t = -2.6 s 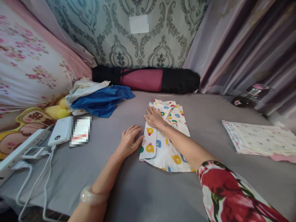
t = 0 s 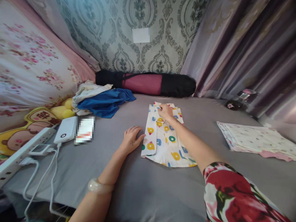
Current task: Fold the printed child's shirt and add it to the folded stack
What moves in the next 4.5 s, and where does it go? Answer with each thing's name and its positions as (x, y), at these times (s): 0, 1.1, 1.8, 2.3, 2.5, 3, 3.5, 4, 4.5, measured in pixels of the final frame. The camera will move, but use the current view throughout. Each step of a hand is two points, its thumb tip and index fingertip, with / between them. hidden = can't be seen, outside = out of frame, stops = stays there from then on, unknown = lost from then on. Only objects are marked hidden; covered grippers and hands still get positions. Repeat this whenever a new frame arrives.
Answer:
left hand: (144, 135)/(143, 130) (144, 135)/(144, 130) (147, 138)/(148, 131) (153, 147)/(153, 135) stops
right hand: (160, 109)/(159, 110) (147, 109)/(149, 106) (157, 103)/(156, 105) (165, 109)/(167, 106) (165, 109)/(167, 106) (161, 109)/(162, 107) (157, 109)/(158, 105) (151, 110)/(153, 106) (150, 108)/(152, 105)

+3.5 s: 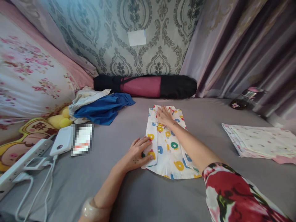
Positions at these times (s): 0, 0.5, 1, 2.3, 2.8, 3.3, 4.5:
white child's shirt with colorful letter print: (169, 142) (169, 142) (169, 142) (169, 142) (169, 142) (170, 142) (169, 133)
left hand: (153, 158)/(153, 143) (153, 158)/(153, 142) (153, 158)/(153, 143) (155, 163)/(156, 151) (161, 182)/(161, 160) (149, 168)/(157, 166) (149, 146)/(143, 150)
right hand: (157, 113)/(158, 109) (151, 115)/(153, 110) (150, 112)/(152, 108) (168, 121)/(167, 115) (184, 160)/(180, 142) (194, 180)/(186, 169) (195, 153)/(195, 156)

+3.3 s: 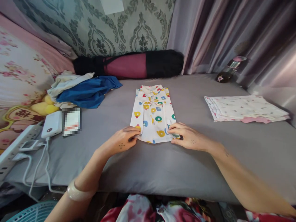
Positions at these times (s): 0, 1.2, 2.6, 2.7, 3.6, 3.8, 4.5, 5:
white child's shirt with colorful letter print: (154, 115) (154, 108) stops
left hand: (134, 138)/(141, 136) (134, 120)/(129, 125) (149, 121)/(150, 112) (149, 121)/(150, 111) (150, 121)/(150, 113) (151, 122)/(151, 113) (146, 120)/(144, 112) (149, 122)/(147, 113)
right hand: (172, 141)/(167, 135) (176, 122)/(176, 125) (150, 124)/(150, 114) (150, 124)/(149, 114) (155, 121)/(152, 112) (155, 121)/(152, 113) (160, 119)/(159, 110) (160, 118)/(159, 110)

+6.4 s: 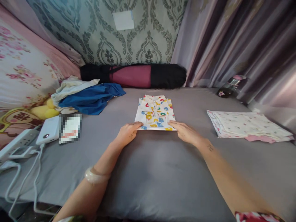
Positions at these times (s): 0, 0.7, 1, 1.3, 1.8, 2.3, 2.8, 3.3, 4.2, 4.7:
white child's shirt with colorful letter print: (155, 115) (156, 127) (157, 123) (156, 118) stops
left hand: (135, 129)/(144, 125) (133, 142)/(133, 144) (137, 121)/(135, 123) (139, 110)/(139, 113) (140, 110)/(139, 111) (140, 110)/(138, 111) (139, 110)/(137, 110) (151, 113)/(151, 108) (151, 114)/(147, 108) (145, 112)/(141, 108)
right hand: (181, 131)/(167, 122) (189, 143)/(182, 147) (178, 123)/(179, 127) (173, 113)/(173, 115) (173, 112)/(174, 112) (174, 111)/(175, 113) (175, 112)/(175, 111) (159, 111)/(157, 106) (157, 114)/(160, 108) (167, 113)/(170, 109)

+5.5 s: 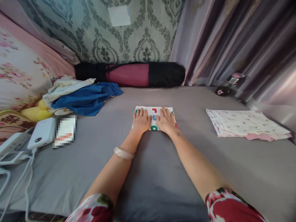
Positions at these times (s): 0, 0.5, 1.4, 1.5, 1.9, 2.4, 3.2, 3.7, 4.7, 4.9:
left hand: (150, 116)/(146, 111) (145, 112)/(141, 106) (151, 113)/(148, 108) (151, 115)/(148, 110) (151, 115)/(148, 110) (136, 109)/(137, 106) (129, 109)/(131, 107) (128, 109)/(131, 107) (124, 108)/(126, 106) (124, 108)/(126, 106)
right hand: (158, 116)/(160, 110) (164, 111)/(167, 106) (158, 112)/(160, 107) (158, 114)/(159, 109) (158, 114)/(160, 109) (149, 113)/(151, 108) (143, 114)/(146, 108) (142, 115)/(146, 109) (132, 113)/(135, 108) (132, 113)/(135, 108)

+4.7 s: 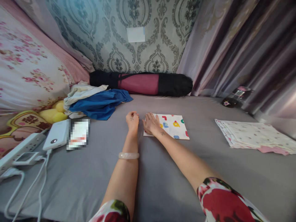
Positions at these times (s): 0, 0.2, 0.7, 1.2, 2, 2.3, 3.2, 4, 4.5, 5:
left hand: (135, 114)/(137, 112) (135, 114)/(136, 112) (135, 114)/(137, 112) (149, 119)/(153, 117) (157, 121)/(158, 117) (157, 122)/(157, 117) (157, 119)/(156, 115) (153, 117)/(155, 115) (153, 118)/(152, 116) (155, 114)/(154, 112)
right hand: (143, 119)/(146, 114) (143, 120)/(145, 115) (140, 129)/(142, 121) (154, 124)/(155, 117) (160, 121)/(160, 116) (160, 121)/(160, 116) (172, 120)/(175, 114) (174, 119)/(173, 117) (173, 120)/(172, 117) (177, 116)/(175, 115)

